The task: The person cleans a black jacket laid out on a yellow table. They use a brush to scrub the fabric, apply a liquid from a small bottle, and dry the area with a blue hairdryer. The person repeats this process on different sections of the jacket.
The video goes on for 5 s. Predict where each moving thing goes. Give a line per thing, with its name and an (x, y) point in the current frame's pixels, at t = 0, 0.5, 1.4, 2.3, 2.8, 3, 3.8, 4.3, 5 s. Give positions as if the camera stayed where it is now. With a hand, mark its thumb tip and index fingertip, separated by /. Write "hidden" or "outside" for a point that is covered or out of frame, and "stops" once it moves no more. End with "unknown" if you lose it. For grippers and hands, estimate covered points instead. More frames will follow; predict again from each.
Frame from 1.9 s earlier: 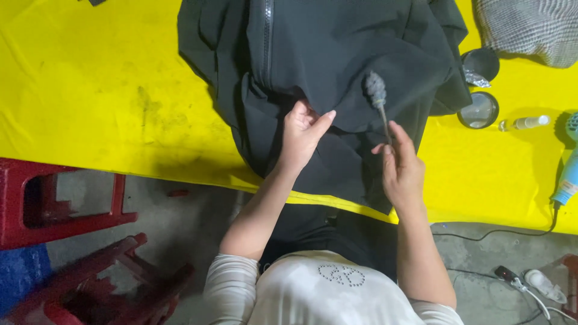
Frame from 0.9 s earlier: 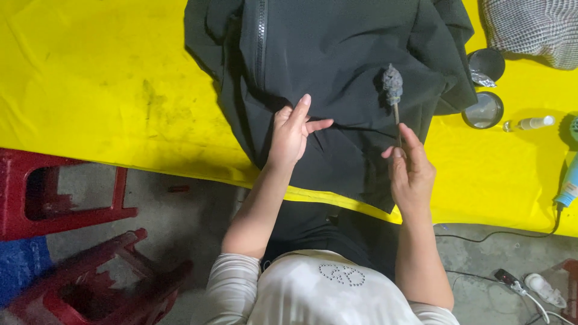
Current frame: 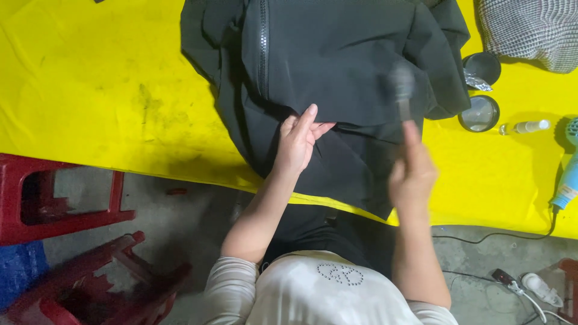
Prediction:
stick brush with grey padded head: (406, 119) (427, 109) (349, 122) (407, 118) (367, 134) (397, 107) (363, 119) (359, 119) (401, 110)
left hand: (308, 109)/(312, 124) (304, 104)/(320, 116) (306, 104)/(327, 103) (300, 91)/(330, 88) (310, 90)/(337, 86) (307, 95)/(329, 100) (315, 94)/(317, 119) (305, 96)/(313, 123) (294, 104)/(307, 127)
right hand: (400, 153)/(404, 123) (418, 144)/(421, 112) (356, 155)/(348, 128) (402, 149)/(402, 121) (378, 156)/(374, 130) (398, 136)/(394, 110) (370, 149)/(362, 125) (366, 150)/(357, 127) (395, 144)/(389, 117)

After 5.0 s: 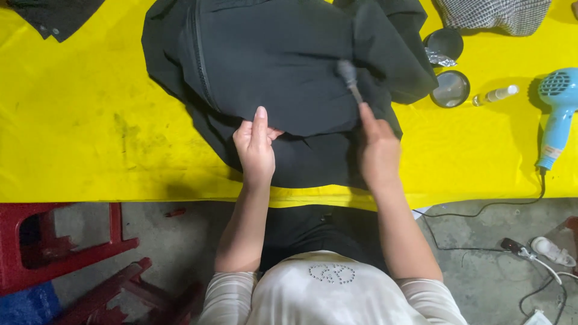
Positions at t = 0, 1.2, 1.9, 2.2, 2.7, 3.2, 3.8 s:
black jacket: (289, 77) (290, 79) (292, 72) (284, 79) (288, 82) (279, 85) (280, 83)
stick brush with grey padded head: (359, 100) (442, 122) (453, 140) stops
small spray bottle: (500, 94) (500, 94) (500, 94) (531, 84) (367, 101) (342, 98) (301, 105)
left hand: (258, 111)/(275, 131) (262, 102)/(256, 85) (271, 102)/(258, 87) (272, 103)/(286, 116) (285, 126)/(276, 110) (268, 108)/(280, 108) (266, 106)/(278, 107)
right hand: (369, 133)/(358, 107) (438, 150)/(442, 124) (492, 97)/(539, 83) (515, 83)/(525, 69) (352, 125)/(364, 83) (342, 114)/(335, 75) (311, 110)/(296, 87)

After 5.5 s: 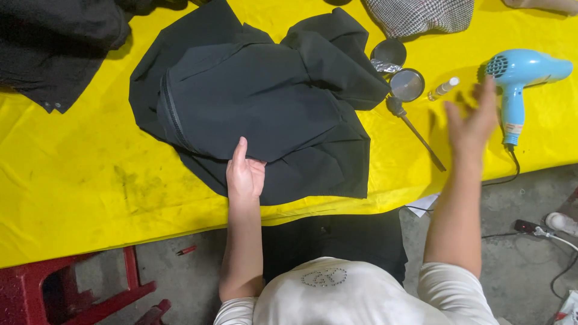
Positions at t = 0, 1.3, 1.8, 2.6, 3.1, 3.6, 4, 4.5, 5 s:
black jacket: (257, 101) (248, 119) (246, 118) (246, 117) (249, 114) (246, 112) (249, 112) (244, 111) (250, 93)
blue hairdryer: (519, 77) (467, 104) (339, 131) (347, 124) (340, 128) (349, 116) (360, 136) (367, 118) (407, 123)
left hand: (242, 138)/(253, 129) (240, 145)/(253, 135) (241, 143)/(256, 138) (240, 144)/(253, 139) (245, 142)/(258, 142) (243, 143)/(254, 136) (248, 142)/(260, 143) (248, 138)/(266, 135) (244, 109)/(260, 100)
right hand: (452, 100)/(490, 75) (514, 172)/(497, 149) (347, 181)/(341, 176) (351, 175)/(352, 164) (346, 171)/(351, 165) (352, 162)/(361, 152) (372, 182)/(354, 172) (374, 164)/(367, 165) (540, 124)/(554, 138)

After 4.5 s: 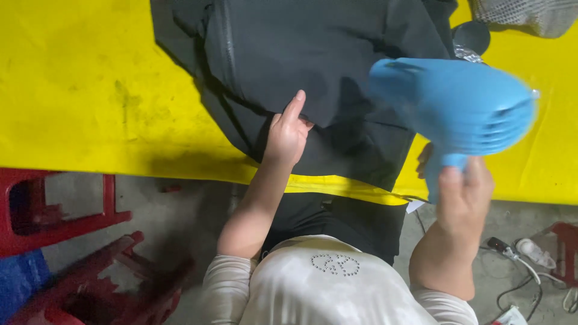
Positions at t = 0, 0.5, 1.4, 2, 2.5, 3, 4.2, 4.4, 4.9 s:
black jacket: (305, 59) (331, 37) (329, 47) (319, 53) (317, 50) (311, 55) stops
small spray bottle: (535, 94) (535, 94) (535, 94) (542, 99) stops
blue hairdryer: (461, 110) (500, 127) (568, 156) stops
left hand: (300, 93)/(317, 94) (316, 56)/(333, 50) (311, 85)/(318, 76) (319, 94)/(331, 102) (339, 121)/(339, 112) (293, 105)/(249, 78) (260, 82)/(230, 61) (303, 116)/(275, 88) (309, 68)/(300, 61)
right hand: (455, 166)/(433, 162) outside (531, 99)/(576, 95) (523, 98)/(538, 101) (511, 115)/(562, 115) (399, 78)/(394, 73) (383, 47)/(405, 29) (374, 47)/(400, 21) (393, 46)/(392, 64)

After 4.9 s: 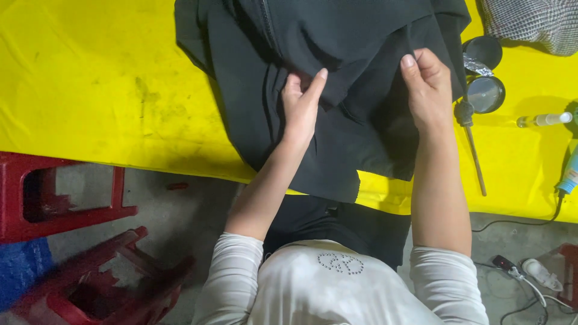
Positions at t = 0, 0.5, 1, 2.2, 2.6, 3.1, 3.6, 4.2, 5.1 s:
stick brush with grey padded head: (472, 146) (472, 146) (472, 146) (517, 82) (504, 78) (504, 77) (401, 133) (437, 113) (345, 126)
left hand: (324, 73)/(315, 66) (279, 68)/(293, 62) (327, 97)/(308, 76) (316, 100)/(302, 80) (316, 100)/(303, 76) (314, 98)/(305, 79) (316, 102)/(304, 82) (299, 110)/(301, 93) (295, 115)/(299, 104)
right hand: (406, 56)/(404, 73) (421, 61)/(416, 69) (487, 112)/(494, 113) (524, 103)/(524, 86) (514, 93)/(511, 75) (519, 92)/(513, 80) (400, 155)/(399, 141) (419, 145)/(429, 114) (351, 155)/(348, 127)

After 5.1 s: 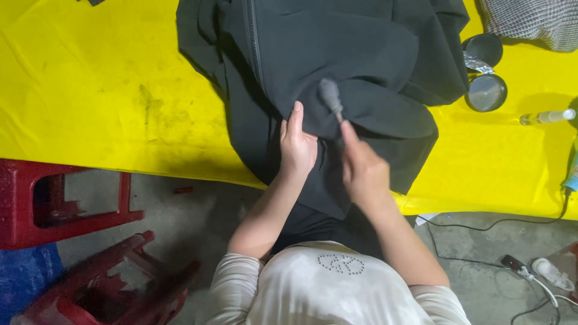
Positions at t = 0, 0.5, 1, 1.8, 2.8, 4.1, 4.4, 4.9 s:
stick brush with grey padded head: (344, 125) (334, 136) (384, 111) (351, 119) (379, 125) (527, 101) (484, 68) hidden
left hand: (294, 116)/(298, 105) (305, 123)/(304, 111) (311, 119)/(318, 113) (313, 116)/(317, 127) (304, 121)/(309, 114) (293, 121)/(285, 107) (298, 108)/(301, 103) (303, 106)/(304, 102)
right hand: (351, 154)/(346, 127) (348, 162)/(337, 138) (383, 145)/(379, 114) (361, 147)/(357, 122) (381, 158)/(375, 131) (479, 94)/(483, 97) (451, 87)/(459, 83) (433, 30)/(428, 3)

